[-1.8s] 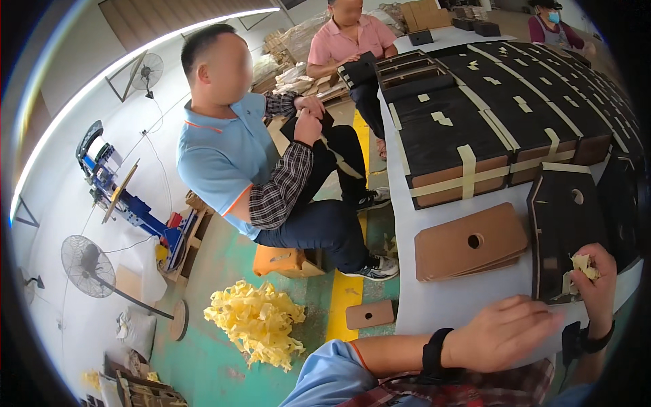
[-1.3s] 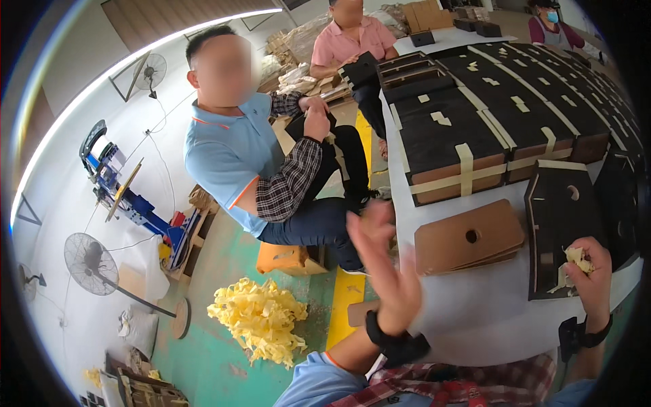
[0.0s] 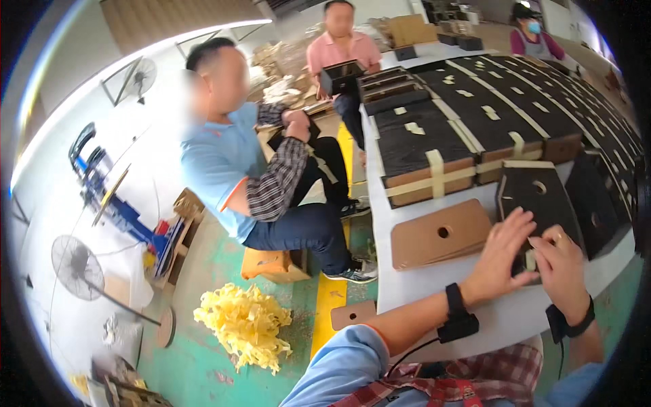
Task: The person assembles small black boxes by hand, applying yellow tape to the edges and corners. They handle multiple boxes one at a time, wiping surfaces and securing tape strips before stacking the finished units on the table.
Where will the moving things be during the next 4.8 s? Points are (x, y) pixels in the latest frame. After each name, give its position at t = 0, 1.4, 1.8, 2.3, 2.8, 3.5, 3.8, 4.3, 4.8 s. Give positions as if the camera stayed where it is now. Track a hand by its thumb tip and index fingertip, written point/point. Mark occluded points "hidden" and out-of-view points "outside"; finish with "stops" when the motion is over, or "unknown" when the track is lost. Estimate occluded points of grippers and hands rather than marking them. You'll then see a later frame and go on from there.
black wooden box: (537, 209) (537, 220) (533, 215) (531, 211) (544, 223) (551, 253) (542, 248) (548, 239) (536, 226)
crumpled wad of yellow tape: (533, 259) (544, 277) (541, 249) (562, 238) (607, 261) (574, 257) (577, 245) (585, 233) (563, 230)
left hand: (530, 276)/(530, 221) (514, 276)/(524, 212) (514, 273)/(523, 212) (522, 268)/(513, 211) (535, 245)/(529, 249) (539, 221)/(552, 242) (549, 284)/(540, 279) (558, 305)/(553, 282) (541, 285)/(532, 267)
right hand: (538, 255)/(536, 243) (526, 285)/(526, 282) (527, 260)/(534, 240) (563, 227)/(558, 203) (616, 233)/(611, 228) (574, 262)/(568, 241) (575, 247)/(567, 226) (586, 234)/(583, 224) (559, 218)/(555, 213)

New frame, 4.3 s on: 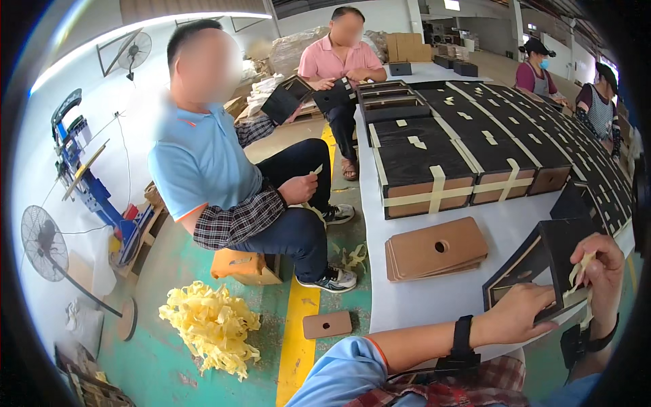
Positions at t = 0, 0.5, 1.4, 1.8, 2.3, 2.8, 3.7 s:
black wooden box: (544, 267) (535, 252) (547, 252) (544, 252) stops
crumpled wad of yellow tape: (584, 265) (568, 261) (563, 284) (561, 283) (532, 286) (530, 281) (573, 260)
left hand: (551, 327)/(547, 306) (535, 308)/(527, 291) (534, 314)/(527, 301) (533, 315)/(528, 303) (510, 315)/(515, 302) (500, 307)/(503, 279) (517, 310)/(523, 290)
right hand: (585, 266)/(583, 257) (566, 251)/(562, 245) (539, 298)/(552, 273) (540, 298)/(550, 274) (527, 306)/(537, 280) (523, 302)/(538, 275) (557, 281)/(565, 248)

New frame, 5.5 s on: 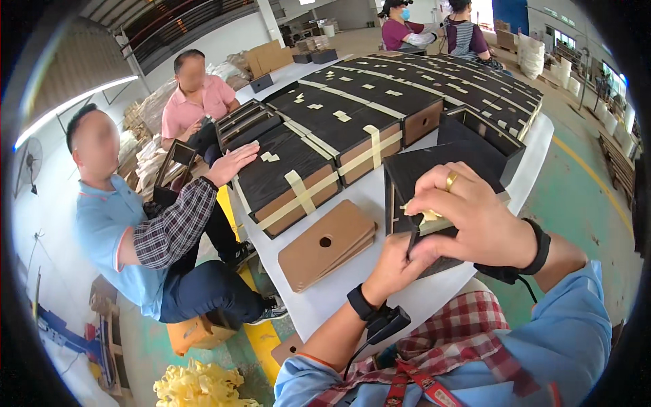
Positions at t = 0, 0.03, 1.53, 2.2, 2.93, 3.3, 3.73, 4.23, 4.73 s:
crumpled wad of yellow tape: (429, 214) (428, 214) (458, 200) (456, 222) (444, 229) (418, 234) (436, 221) (456, 205) (462, 209)
left hand: (438, 251)/(432, 241) (438, 253)/(432, 242) (448, 255)/(441, 241) (444, 255)/(443, 238) (441, 260)/(438, 237) (423, 257)/(417, 242) (419, 260)/(412, 244) (439, 252)/(434, 239) (440, 252)/(435, 235)
right hand: (421, 249)/(421, 213) (421, 247)/(422, 214) (434, 229)/(444, 198) (434, 238)/(432, 227) (433, 246)/(425, 222) (417, 249)/(418, 235) (416, 252)/(420, 236) (429, 225)/(421, 199) (437, 231)/(432, 212)

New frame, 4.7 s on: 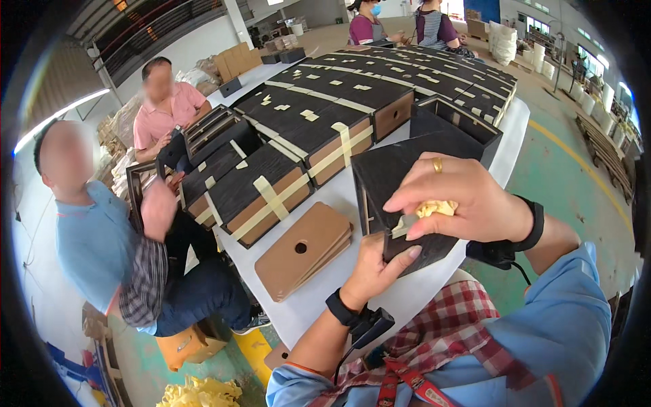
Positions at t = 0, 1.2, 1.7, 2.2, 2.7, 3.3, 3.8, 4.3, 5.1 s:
black wooden box: (409, 193) (408, 184) (412, 200) (415, 213) (395, 269) (385, 256) (396, 250) (394, 245) (405, 277)
crumpled wad of yellow tape: (435, 209) hidden (455, 233) (473, 171) (439, 211) (413, 198) (413, 189) (499, 173) (467, 253)
left hand: (417, 250)/(410, 233) (413, 249)/(407, 234) (418, 257)/(411, 248) (393, 240)/(385, 235) (376, 255)/(349, 257) (369, 241)/(346, 237) (406, 266)/(393, 212) (402, 273)/(387, 217) (381, 313)/(369, 310)
right hand: (410, 234)/(402, 215) (405, 240)/(410, 229) (418, 247)/(424, 235) (451, 171)/(450, 168) (422, 193)/(411, 197) (401, 193)/(393, 191) (396, 191)/(394, 192) (482, 179)/(480, 176) (454, 270)/(450, 269)

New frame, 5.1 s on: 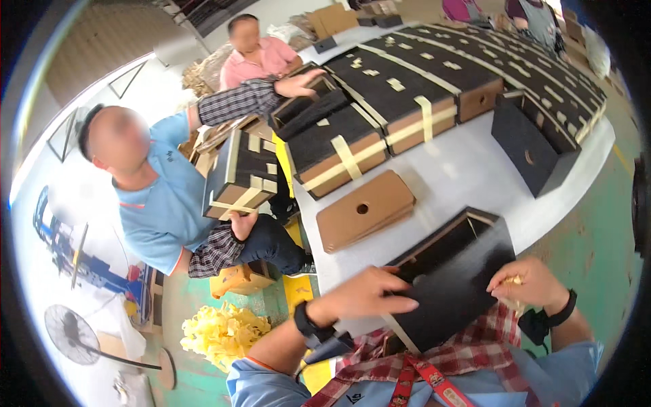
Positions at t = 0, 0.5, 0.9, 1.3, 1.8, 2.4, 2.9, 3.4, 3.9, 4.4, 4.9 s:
black wooden box: (448, 280) (474, 197) (484, 190) (469, 187) (450, 193) (445, 189) (456, 194) (456, 196) (458, 191) (450, 190) (448, 192)
crumpled wad of yellow tape: (514, 281) (517, 265) (528, 228) (504, 227) (467, 226) (422, 224) (437, 224) (443, 233) (429, 236) (448, 229) (453, 245)
left hand: (410, 306)/(402, 298) (462, 230)/(438, 244) (477, 244)/(474, 226) (444, 250)/(443, 237) (422, 252)/(424, 251) (424, 256)/(426, 256) (440, 262)/(444, 251) (440, 263)/(443, 254) (443, 265)/(446, 254) (457, 265)/(456, 251) (457, 266)/(458, 252)
right hand: (494, 293)/(492, 290) (485, 294)/(506, 223) (500, 247)/(510, 210) (444, 254)/(444, 239) (418, 260)/(421, 252) (415, 247)/(412, 218) (440, 272)/(429, 239) (434, 295)/(429, 244) (435, 244)/(423, 217) (451, 244)/(449, 208) (455, 253)/(452, 232)

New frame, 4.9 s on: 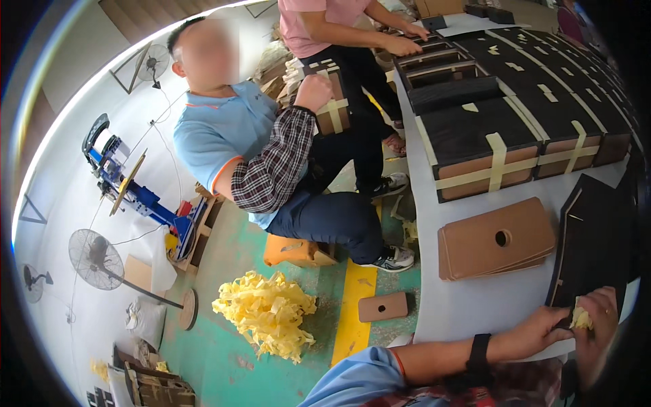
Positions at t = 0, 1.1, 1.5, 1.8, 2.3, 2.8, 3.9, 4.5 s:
black wooden box: (590, 249) (593, 264) (598, 260) (596, 260) (592, 262) (592, 260) (596, 264) (593, 255)
crumpled wad of yellow tape: (581, 318) (608, 316) (565, 336) (572, 339) (625, 282) (562, 332) (582, 346) hidden
left hand: (566, 338)/(571, 321) (553, 331)/(557, 320) (551, 328)/(560, 322) (562, 332)/(558, 325) (552, 321)/(552, 318) (540, 318)/(544, 310) (551, 322)/(555, 312) (545, 313)/(543, 314)
right hand: (578, 328)/(586, 304) (598, 322)/(600, 308) (570, 335)/(568, 328) (578, 334)/(570, 336) (620, 284)/(623, 269) (566, 333)/(565, 325) (567, 358)/(578, 340) (552, 329)/(558, 319)

